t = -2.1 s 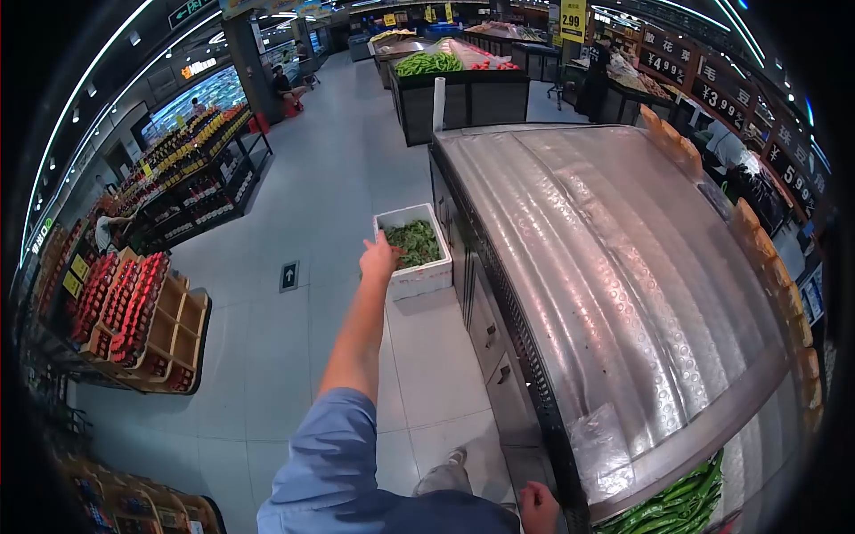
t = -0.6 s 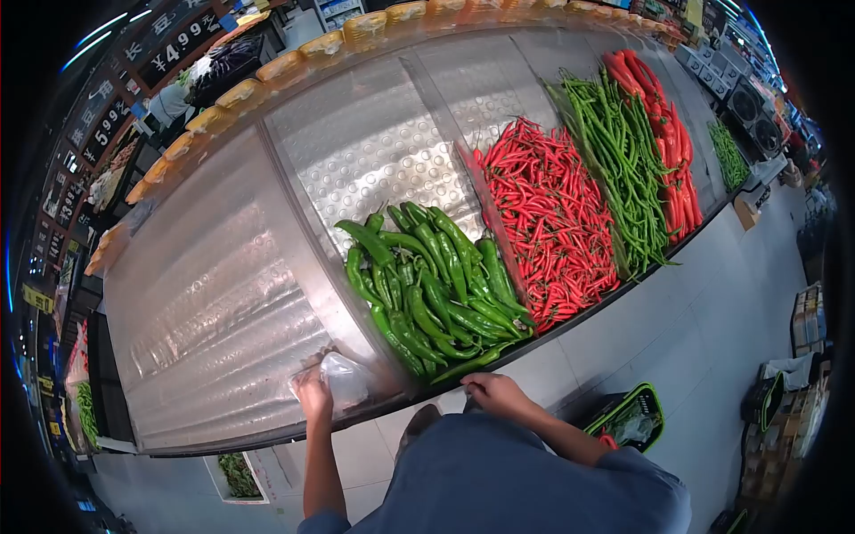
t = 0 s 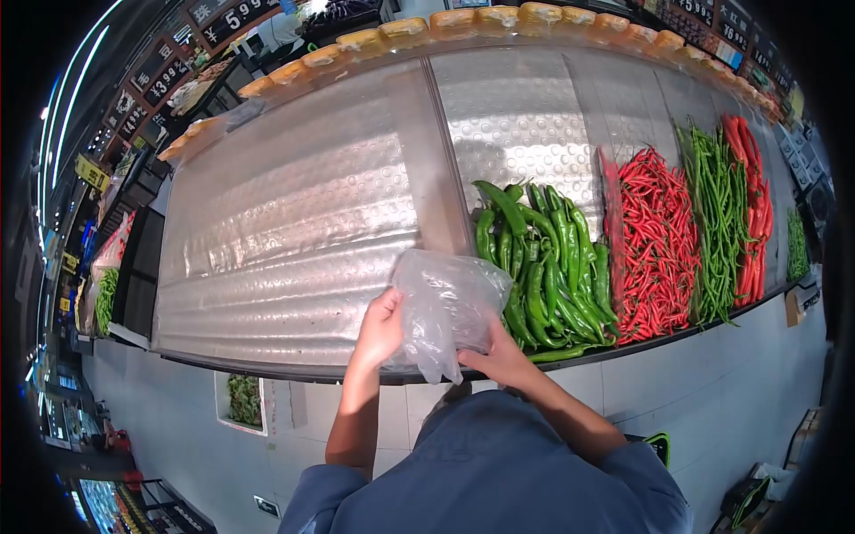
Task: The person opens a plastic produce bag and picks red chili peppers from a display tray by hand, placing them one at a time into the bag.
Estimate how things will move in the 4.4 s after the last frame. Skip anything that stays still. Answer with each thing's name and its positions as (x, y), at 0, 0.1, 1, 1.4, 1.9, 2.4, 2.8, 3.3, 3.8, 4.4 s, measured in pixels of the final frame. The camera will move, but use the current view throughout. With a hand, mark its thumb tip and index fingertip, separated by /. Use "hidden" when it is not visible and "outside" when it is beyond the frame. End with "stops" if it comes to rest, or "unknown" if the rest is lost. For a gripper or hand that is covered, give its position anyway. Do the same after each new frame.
clear plastic produce bag: (448, 310) (442, 316) (497, 339) (558, 407) (630, 448) (634, 462) (640, 460) (597, 450) (620, 445) (636, 463)
left hand: (409, 299)/(420, 295) (406, 301)/(417, 294) (459, 320)/(470, 317) (550, 403)/(552, 411) (648, 500)/(659, 482) unknown
right hand: (465, 340)/(467, 310) (464, 332)/(464, 313) (542, 398)/(564, 370) (537, 452)/(543, 440) (653, 467)/(652, 465) (643, 470)/(641, 469) (652, 460)/(649, 460) (635, 455)/(618, 443) (653, 458)/(648, 461) (650, 470)/(639, 479)

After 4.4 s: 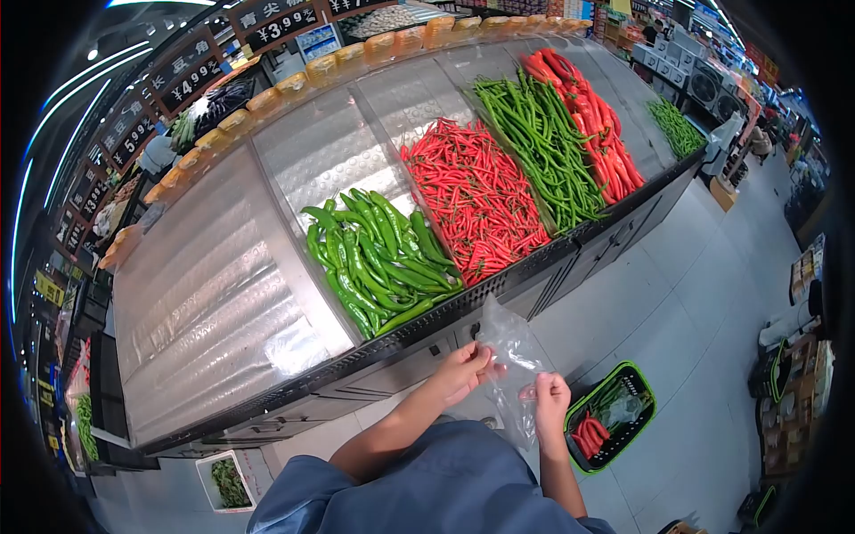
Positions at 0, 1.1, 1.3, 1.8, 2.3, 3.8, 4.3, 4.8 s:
clear plastic produce bag: (512, 371) (549, 243) (529, 203) (500, 204) (523, 204) (476, 215) (476, 205) (480, 191)
left hand: (487, 348)/(494, 353) (555, 258)/(561, 244) (519, 235)/(519, 216) (482, 234)/(480, 216) (477, 225)/(475, 224) (472, 229)/(476, 215) (488, 215)/(485, 209) (460, 177)/(460, 176)
right hand: (540, 374)/(536, 389) (588, 262)/(588, 254) (577, 215)/(574, 209) (544, 204)/(535, 193) (555, 195)/(545, 207) (495, 215)/(487, 216) (438, 176)/(433, 171) (478, 163)/(466, 163)

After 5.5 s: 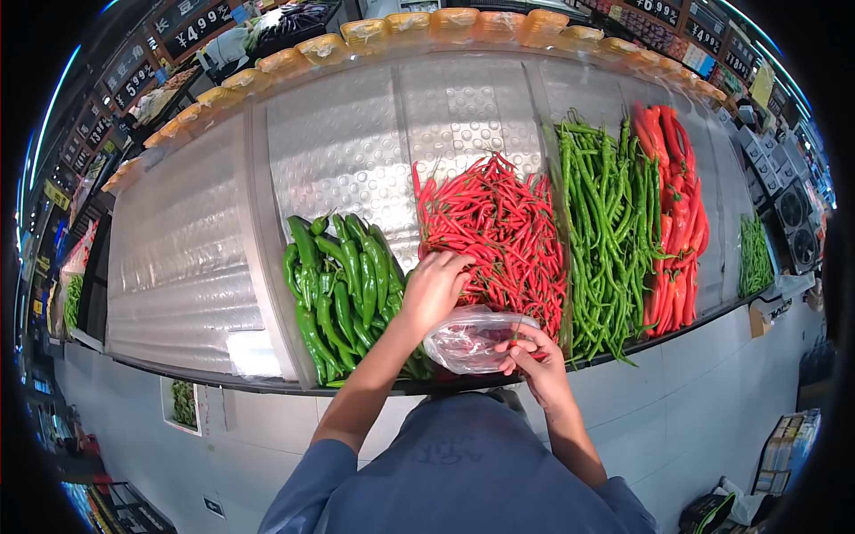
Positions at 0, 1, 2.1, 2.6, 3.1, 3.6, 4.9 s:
clear plastic produce bag: (476, 339) (476, 339) (486, 342) (477, 351) (482, 347) (490, 353) (483, 356)
small red chili pepper: (518, 348) (509, 369) (483, 345) hidden hidden hidden hidden
small red chili pepper: hidden (466, 303) (486, 345) hidden hidden hidden hidden
left hand: (464, 277)/(469, 261) (450, 284)/(457, 276) (443, 345)/(437, 317) (425, 334)/(427, 320) (460, 368)/(485, 332) (480, 353)/(488, 332) (462, 246)/(461, 238)
right hand: (514, 349)/(511, 327) (517, 367)/(509, 355) (486, 347)/(479, 336) (496, 372)/(492, 337) (490, 368)/(481, 338) (482, 271)/(480, 255) (531, 318)/(525, 313)

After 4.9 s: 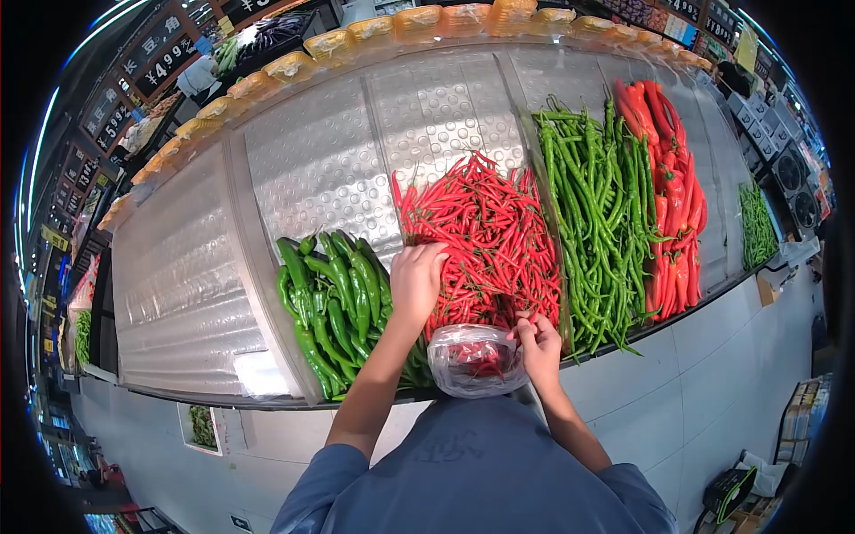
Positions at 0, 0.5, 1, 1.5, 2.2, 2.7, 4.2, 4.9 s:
small red chili pepper: (532, 320) (494, 326) (527, 349) (535, 362) (531, 363) (531, 364) (522, 361) (475, 354)
small red chili pepper: hidden hidden hidden hidden hidden (443, 242) (479, 340) (469, 350)
small red chili pepper: hidden hidden hidden hidden hidden hidden (442, 330) (425, 342)
left hand: (445, 255)/(443, 246) (488, 343)/(494, 344) (453, 256)/(456, 239) (447, 254)/(447, 242) (439, 258)/(446, 246) (447, 247)/(450, 232) (454, 322)/(471, 327) (418, 318)/(440, 317)
right hand: (523, 320)/(517, 315) (503, 308)/(491, 295) (538, 313)/(520, 315) (540, 333)/(526, 334) (532, 335)/(520, 337) (535, 332)/(521, 334) (523, 323)/(503, 335) (481, 361)/(472, 342)

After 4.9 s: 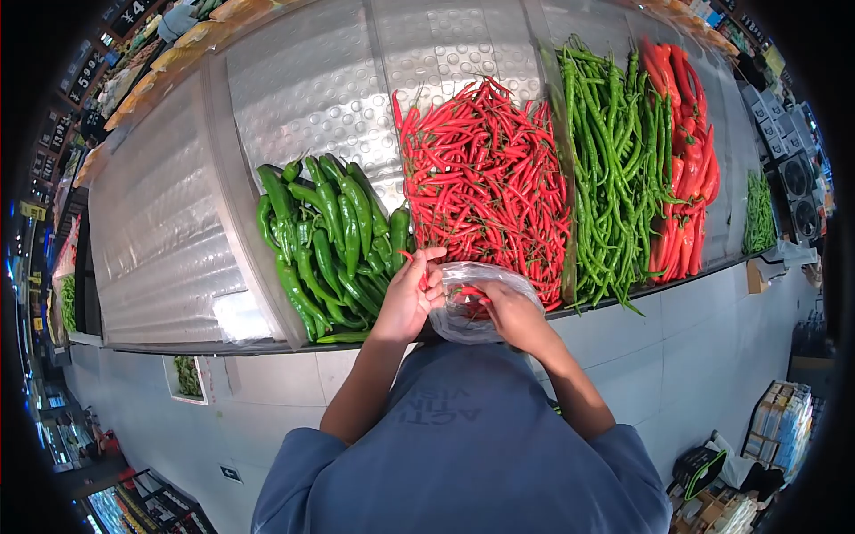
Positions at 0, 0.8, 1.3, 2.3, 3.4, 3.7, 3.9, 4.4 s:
small red chili pepper: (413, 262) (435, 274) (445, 277) (471, 290) (458, 278) (498, 308) hidden hidden
small red chili pepper: (425, 280) (465, 282) (492, 272) (488, 278) (536, 275) (533, 279) (512, 299) hidden
left hand: (419, 252)/(443, 252) (456, 272)/(473, 263) (421, 255)/(459, 230) (462, 301)/(464, 278) (450, 272)/(473, 271) (488, 312)/(490, 298) (487, 305)/(491, 287) (445, 290)/(446, 270)
right hand: (485, 304)/(476, 282) (472, 296)/(470, 276) (492, 287)/(484, 279) (494, 288)/(486, 301) (536, 286)/(526, 270) (531, 288)/(518, 282) (507, 305)/(508, 294) (487, 304)/(482, 292)

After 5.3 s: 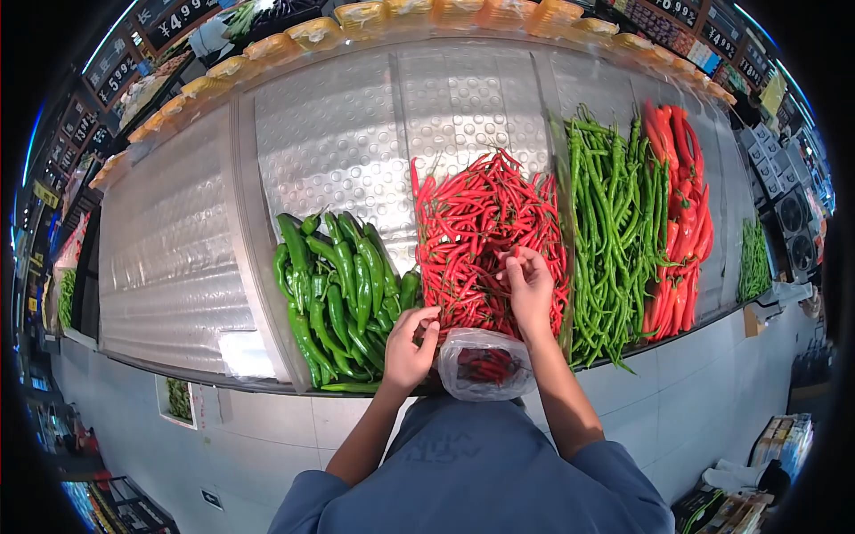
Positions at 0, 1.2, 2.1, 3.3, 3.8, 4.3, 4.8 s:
small red chili pepper: (516, 260) (536, 340) (607, 339) (592, 371) (585, 344) (555, 373) (522, 376)
small red chili pepper: hidden (458, 265) hidden (561, 371) (549, 365) (543, 375) (515, 381)
left hand: (436, 325)/(437, 310) (461, 270)/(451, 256) (605, 349)/(605, 328) (581, 379)/(581, 366) (526, 342)/(566, 340) (528, 341)/(560, 334) (534, 380)/(533, 365)
right hand: (511, 259)/(511, 251) (551, 329)/(544, 331) (615, 350)/(596, 355) (608, 351)/(586, 349) (600, 353)/(597, 340) (568, 401)/(573, 380) (569, 335)/(562, 328)

